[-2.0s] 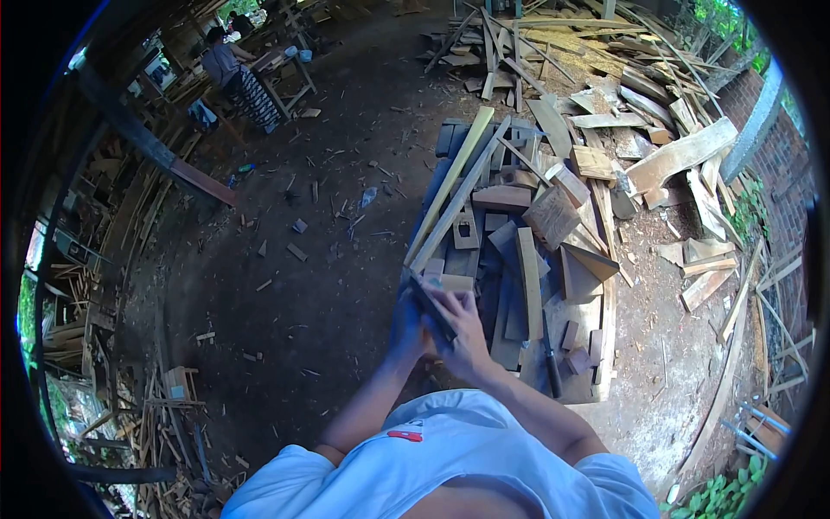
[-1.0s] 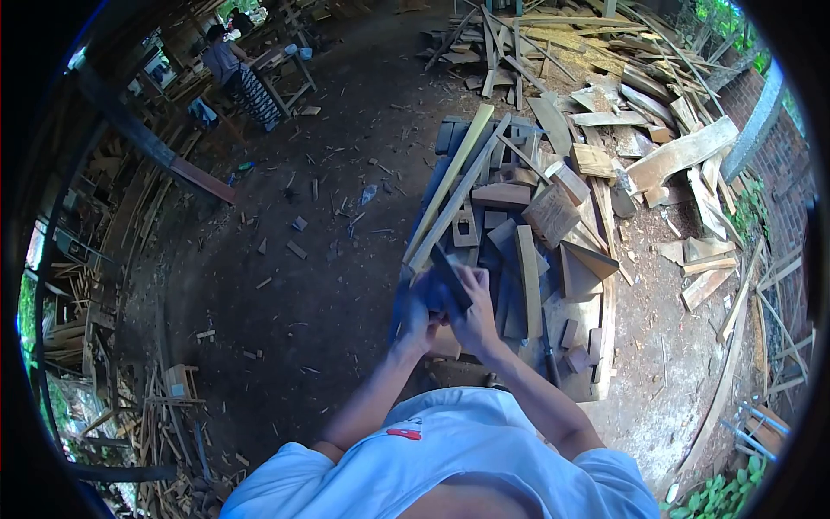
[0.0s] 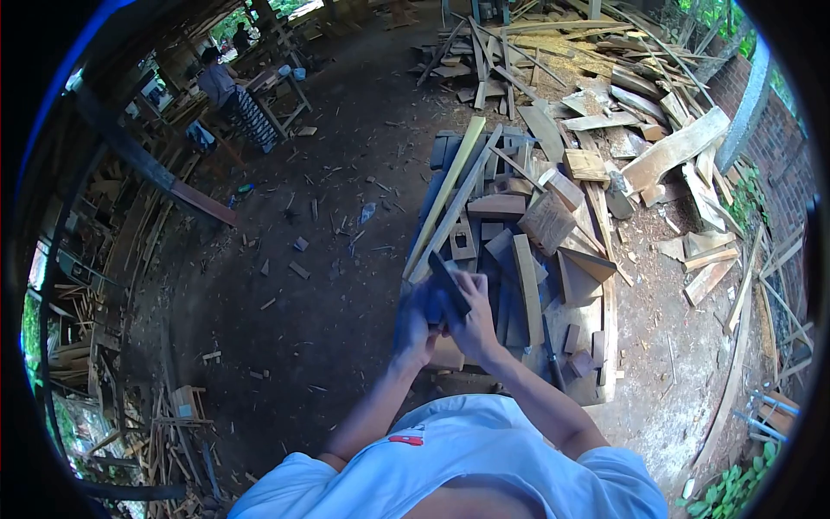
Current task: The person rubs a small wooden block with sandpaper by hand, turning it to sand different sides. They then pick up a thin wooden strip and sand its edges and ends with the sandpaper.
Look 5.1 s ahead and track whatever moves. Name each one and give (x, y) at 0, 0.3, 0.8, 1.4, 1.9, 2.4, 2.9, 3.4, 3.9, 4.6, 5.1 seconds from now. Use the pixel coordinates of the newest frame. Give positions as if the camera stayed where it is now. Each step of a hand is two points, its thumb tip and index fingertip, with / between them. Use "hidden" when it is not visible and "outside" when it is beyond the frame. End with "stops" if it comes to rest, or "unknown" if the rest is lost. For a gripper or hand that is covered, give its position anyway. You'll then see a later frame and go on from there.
dark sandpaper pad: (449, 285) (452, 277) (429, 324) (439, 304) (427, 328) (448, 289) (426, 323) (445, 279) (419, 331) (484, 253) (428, 311)
small wooden block: (434, 305) (434, 307) (422, 289) (426, 307) (418, 292) (431, 308) (417, 285) (429, 305) (415, 287) (424, 300) (426, 292)
left hand: (425, 287)/(441, 281) (427, 291)/(440, 290) (414, 285)/(427, 280) (417, 291)/(431, 287) (405, 284)/(418, 275) (420, 293)/(436, 288) (399, 280)/(415, 271) (414, 295)/(431, 293) (396, 280)/(415, 276) (411, 294)/(427, 283) (411, 294)/(426, 290)
right hand: (442, 300)/(439, 275) (445, 295)/(443, 277) (421, 332)/(418, 309) (432, 317)/(429, 294) (424, 337)/(415, 307) (440, 304)/(436, 280) (425, 328)/(416, 300) (438, 295)/(437, 271) (416, 343)/(407, 313) (473, 265)/(469, 254) (429, 324)/(418, 297)

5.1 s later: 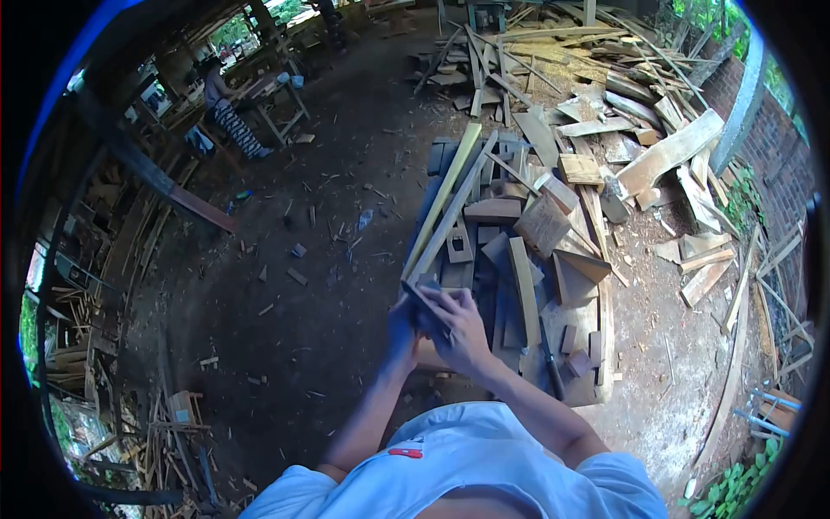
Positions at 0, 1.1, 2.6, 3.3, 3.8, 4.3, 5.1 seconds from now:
dark sandpaper pad: (427, 308) (451, 278) (425, 285) (430, 286) (418, 324) (436, 285) (426, 284)
small wooden block: (424, 291) (438, 316) (422, 313) (422, 311) (405, 291) (428, 312) (421, 304)
left hand: (409, 293)/(424, 289) (426, 308)/(438, 298) (406, 299)/(414, 282) (407, 295)/(414, 280) (390, 289)/(403, 274) (416, 297)/(423, 282) (410, 286)/(416, 268)
right hand: (427, 321)/(417, 294) (440, 296)/(441, 280) (421, 301)/(420, 282) (425, 303)/(423, 283) (417, 335)/(411, 316) (431, 301)/(428, 283) (424, 300)/(422, 273)

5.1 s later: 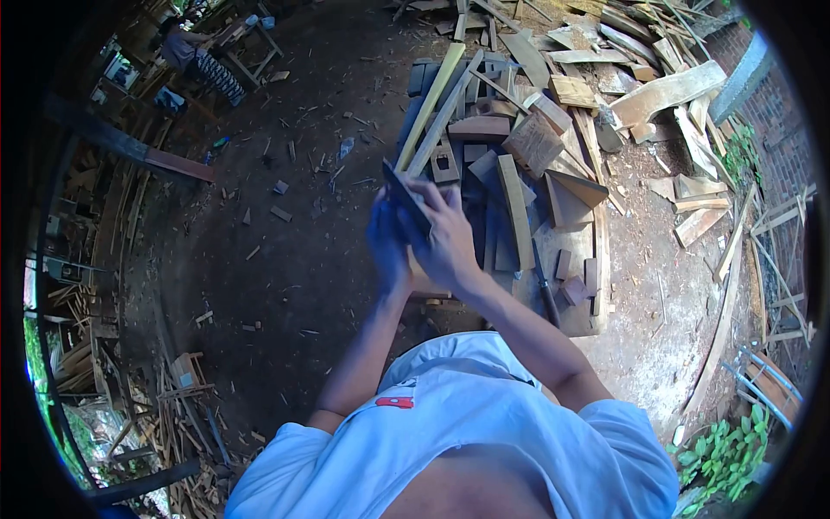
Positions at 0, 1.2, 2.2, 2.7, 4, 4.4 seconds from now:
dark sandpaper pad: (406, 200) (448, 177) (432, 193) (398, 255) (409, 253) (403, 240)
small wooden block: (402, 223) (415, 229) (411, 246) (404, 224) (406, 224) (395, 216)
left hand: (389, 204)/(395, 184) (413, 221)/(425, 225) (404, 229)/(422, 231) (394, 218)/(407, 215) (389, 221)/(403, 206) (393, 221)/(401, 203)
right hand: (404, 218)/(401, 188) (429, 193)/(425, 194) (418, 223)/(417, 207) (398, 271)/(386, 238) (409, 271)/(397, 241) (406, 258)/(393, 229)

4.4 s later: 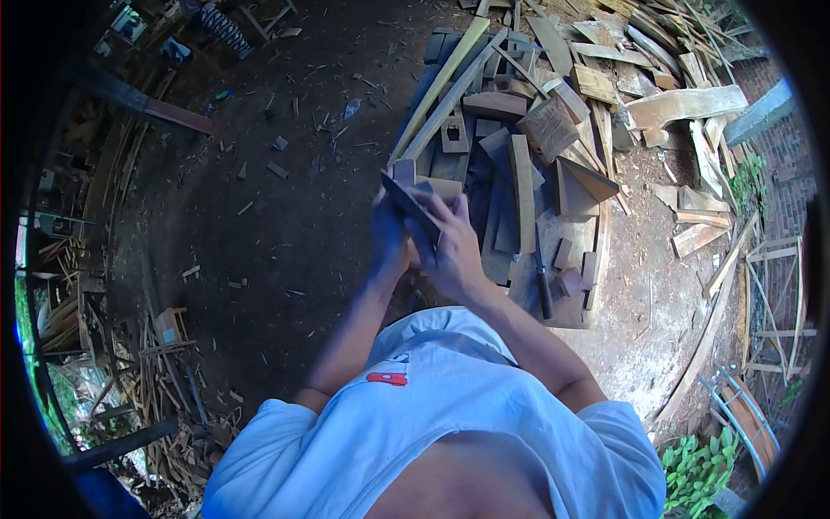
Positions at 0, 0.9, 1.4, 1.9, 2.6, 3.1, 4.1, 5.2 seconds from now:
dark sandpaper pad: (411, 208) (425, 143) (400, 212) (424, 157) (424, 169) (470, 150) (466, 178) (414, 207)
small wooden block: (403, 182) (401, 191) (390, 189) (407, 205) (409, 205) (419, 206) (401, 209) (406, 223)
left hand: (402, 186)/(412, 168) (387, 177)/(401, 161) (388, 185)/(410, 183) (386, 197)/(416, 195) (402, 192)/(431, 196) (411, 206)/(437, 193) (384, 197)/(407, 209) (404, 197)/(417, 186)
right hand: (412, 228)/(402, 195) (421, 163)/(419, 147) (393, 233)/(389, 201) (417, 185)/(414, 159) (424, 198)/(419, 154) (459, 165)/(454, 165) (455, 200)/(451, 190) (412, 228)/(410, 212)

